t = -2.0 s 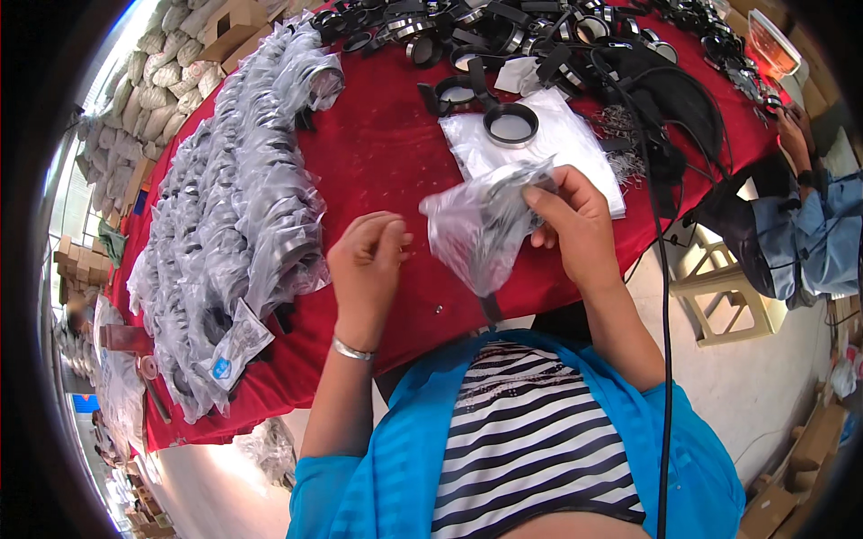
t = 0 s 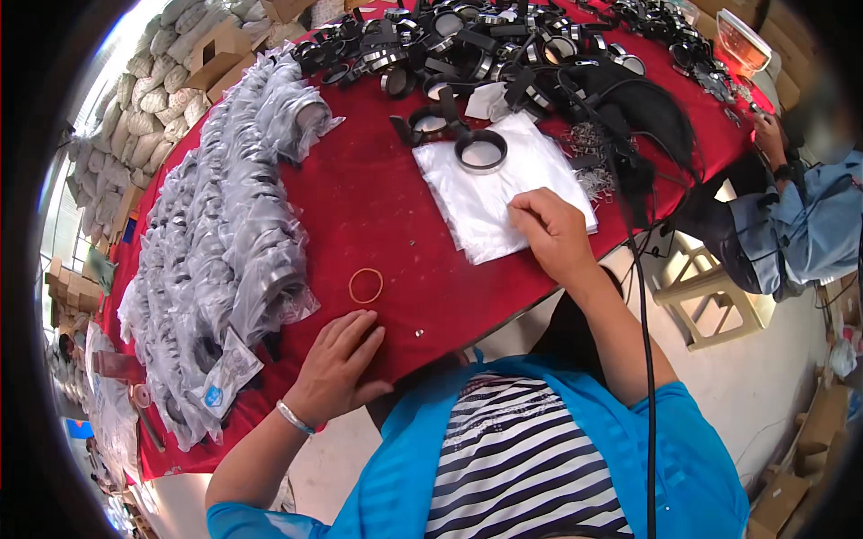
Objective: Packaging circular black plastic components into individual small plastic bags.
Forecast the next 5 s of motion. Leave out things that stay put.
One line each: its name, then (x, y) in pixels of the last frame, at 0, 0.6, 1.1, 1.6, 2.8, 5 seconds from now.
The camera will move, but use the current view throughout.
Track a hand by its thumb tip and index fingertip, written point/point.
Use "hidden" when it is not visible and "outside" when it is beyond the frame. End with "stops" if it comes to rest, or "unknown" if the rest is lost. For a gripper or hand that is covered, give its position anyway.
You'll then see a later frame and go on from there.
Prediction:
left hand: (394, 385)/(384, 333) (375, 404)/(374, 366) (380, 401)/(383, 359) (380, 392)/(378, 349) (392, 400)/(394, 359) (427, 188)/(421, 180)
right hand: (519, 217)/(517, 212) (512, 239)/(512, 233) (499, 267)/(498, 255) (497, 293)/(494, 285) (382, 137)/(355, 167) (555, 203)/(560, 193)

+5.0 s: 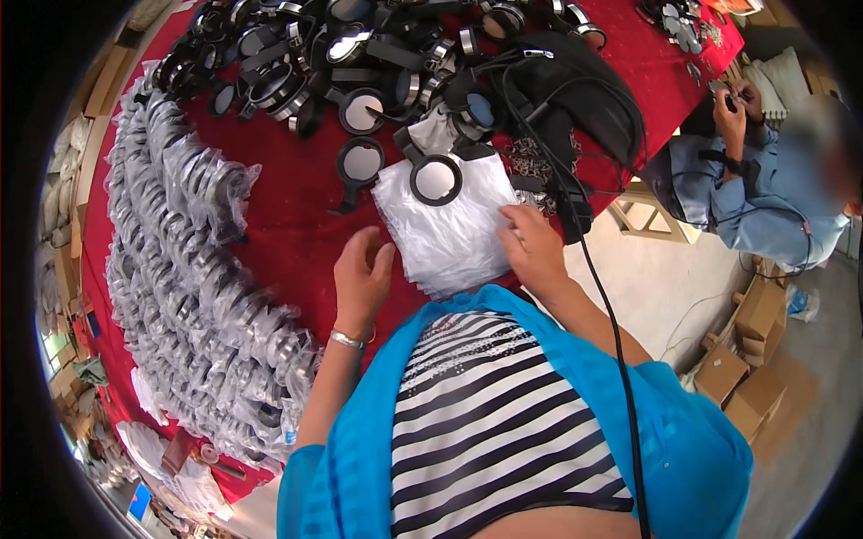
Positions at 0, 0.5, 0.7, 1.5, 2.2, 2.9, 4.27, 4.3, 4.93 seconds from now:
stack of clear plastic bags: (446, 222) (462, 226) (460, 227) (453, 230) (448, 196) (444, 207) (448, 211) (447, 211) (437, 200)
black round component with handle: (436, 179) (437, 184) (444, 203) (415, 233) (418, 196) (412, 183) (412, 181) stops
black round component with bluish face: (476, 112) (476, 112) (476, 112) (476, 112) (476, 112) (476, 112) (484, 93) stops
left hand: (387, 245)/(377, 231) (426, 218)/(423, 163) (430, 238)/(433, 181) (398, 247)/(400, 214) (407, 235)/(393, 189) (395, 218)/(390, 181) (446, 232)/(450, 188) (447, 232)/(450, 188) (425, 234)/(428, 208)
right hand: (501, 235)/(504, 214) (526, 248)/(537, 241) (516, 244)/(525, 240) (495, 237)/(510, 233) (462, 152)/(459, 144) (483, 170)/(485, 151) (443, 114)/(429, 86) (444, 107)/(432, 81) (465, 166)/(463, 145)

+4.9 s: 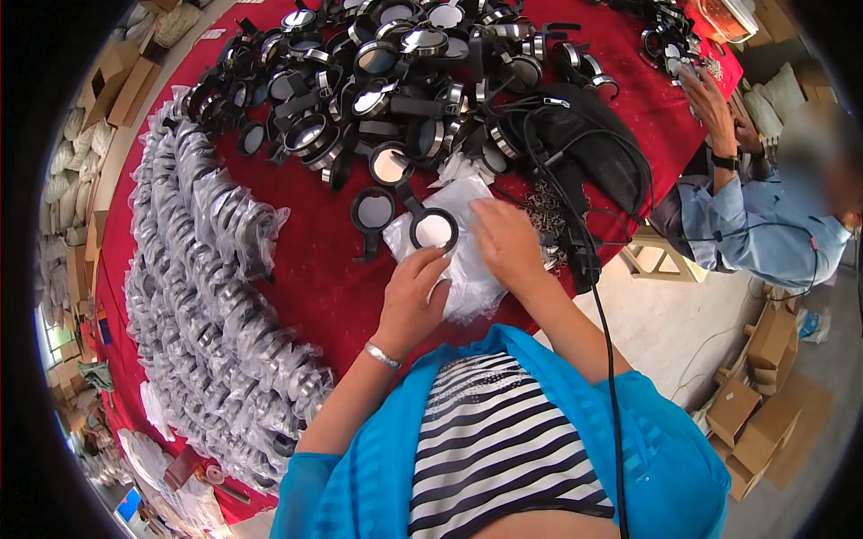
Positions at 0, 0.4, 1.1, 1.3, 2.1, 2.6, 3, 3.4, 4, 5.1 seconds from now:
black round component with handle: (433, 230) (433, 230) (433, 231) (435, 229) (438, 208) stops
black round component with handle: (374, 209) (374, 209) (368, 213) (356, 222) (359, 255) (359, 255) (359, 255) (359, 255) (359, 255) (374, 256)
single clear plastic bag: hidden hidden hidden hidden hidden (438, 277) (456, 284) (455, 321) (460, 277) (434, 260)
left hand: (444, 285)/(447, 261) (409, 311)/(411, 297) (384, 250)/(385, 245) (373, 265)/(375, 260) (414, 306)/(422, 300) (420, 298)/(418, 265) (405, 310)/(395, 305) (424, 315)/(416, 326) (431, 283)/(422, 290) (353, 303)/(332, 263)
right hand: (481, 221)/(479, 200) (481, 217)/(481, 207) (449, 238)/(455, 234) (449, 251)/(452, 243) (489, 257)/(490, 254) (493, 257)/(484, 248) (476, 279)/(474, 281) (464, 293)/(469, 301) (469, 266)/(462, 252) (458, 225)/(453, 236)

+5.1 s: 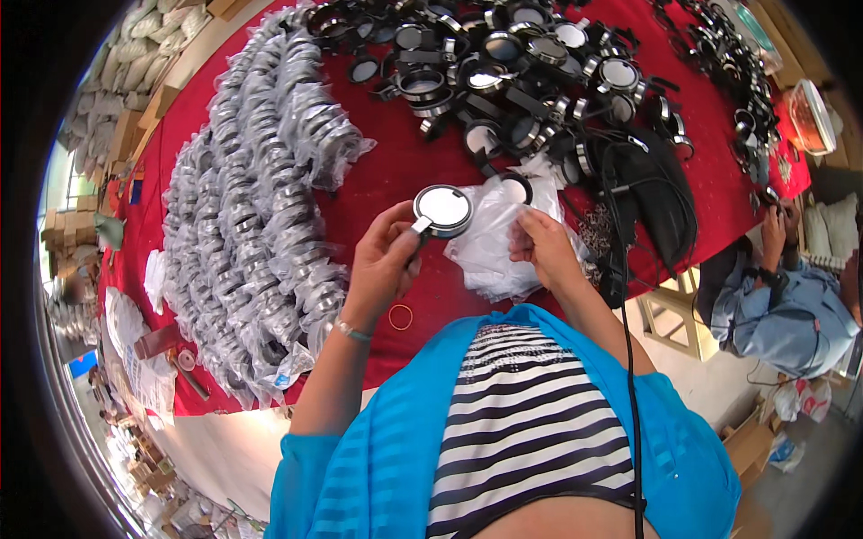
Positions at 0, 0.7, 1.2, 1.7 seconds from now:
black round component with handle: (442, 210) (481, 259) (470, 233) (467, 225)
single clear plastic bag: (488, 236) (480, 243) (469, 240) (452, 241)
left hand: (411, 240)/(404, 201) (454, 277)/(455, 249) (451, 255)/(446, 241) (447, 251)/(449, 244)
right hand: (521, 214)/(512, 222) (495, 222)/(482, 223) (463, 263)/(469, 261) (497, 241)/(486, 213)

